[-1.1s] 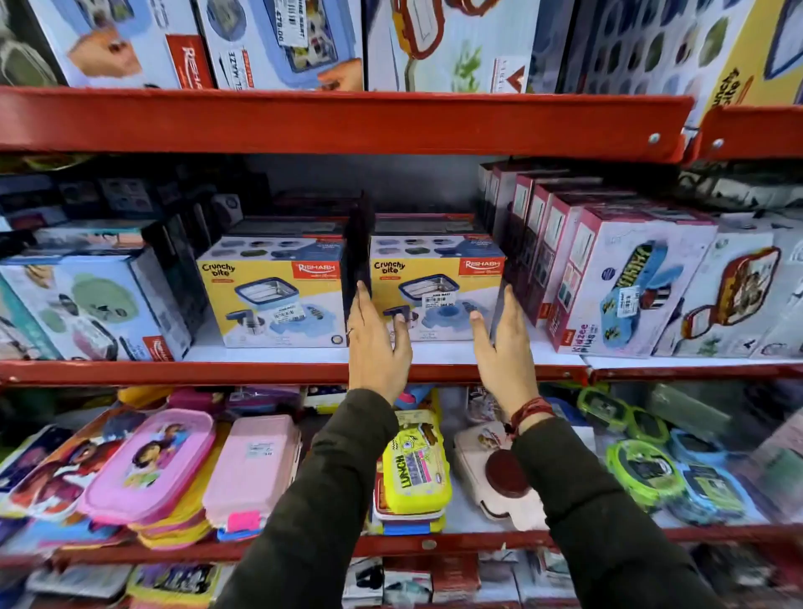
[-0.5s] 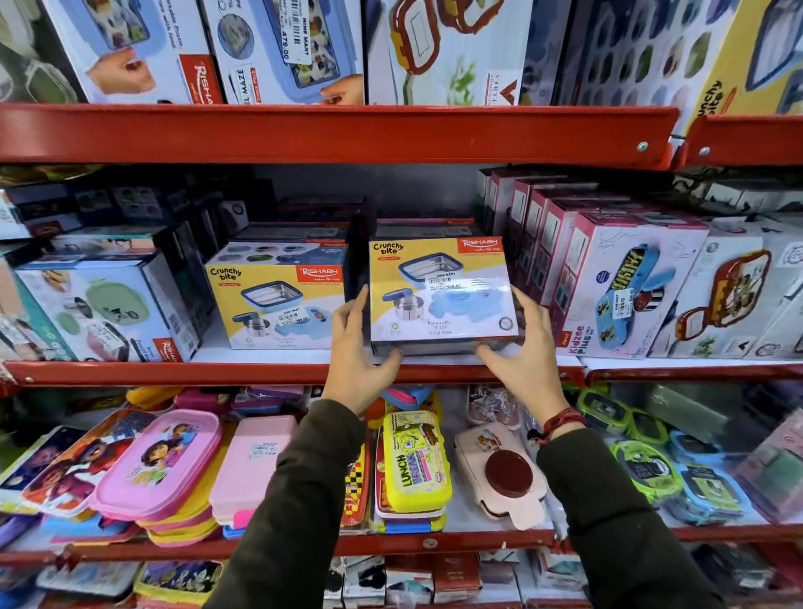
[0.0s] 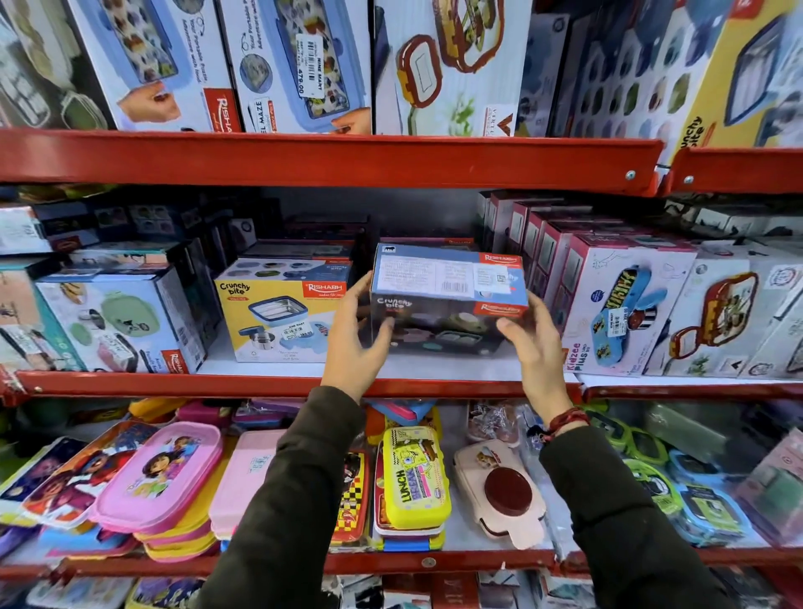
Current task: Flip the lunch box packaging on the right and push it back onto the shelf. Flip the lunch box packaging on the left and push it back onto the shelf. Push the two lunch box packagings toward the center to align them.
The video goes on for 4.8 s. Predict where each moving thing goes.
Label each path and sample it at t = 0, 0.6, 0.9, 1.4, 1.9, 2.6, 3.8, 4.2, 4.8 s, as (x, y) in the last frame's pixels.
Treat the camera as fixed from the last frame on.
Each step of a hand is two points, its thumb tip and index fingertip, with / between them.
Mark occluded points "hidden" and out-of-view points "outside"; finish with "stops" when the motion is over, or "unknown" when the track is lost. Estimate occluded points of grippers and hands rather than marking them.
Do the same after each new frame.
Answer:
Crunchy Bite lunch box carton: (448, 299) (436, 310) stops
Crunchy Bite lunch box carton: (285, 311) (285, 311) (285, 311) (285, 313) (277, 316) (286, 312) (265, 327) stops
left hand: (388, 325)/(373, 278) (384, 318)/(371, 297) (367, 330)/(355, 303) (248, 326)/(215, 320) (212, 347)/(211, 309) (229, 310)/(212, 282) (157, 317)/(195, 297) (164, 328)/(174, 305) (380, 294)/(364, 277)
right hand: (495, 320)/(511, 294) (474, 330)/(491, 306) (471, 332)/(490, 304) (346, 344)/(354, 330) (318, 360)/(347, 310) (319, 329)/(346, 295) (319, 315)/(316, 307) (344, 316)/(359, 303) (505, 293)/(507, 288)

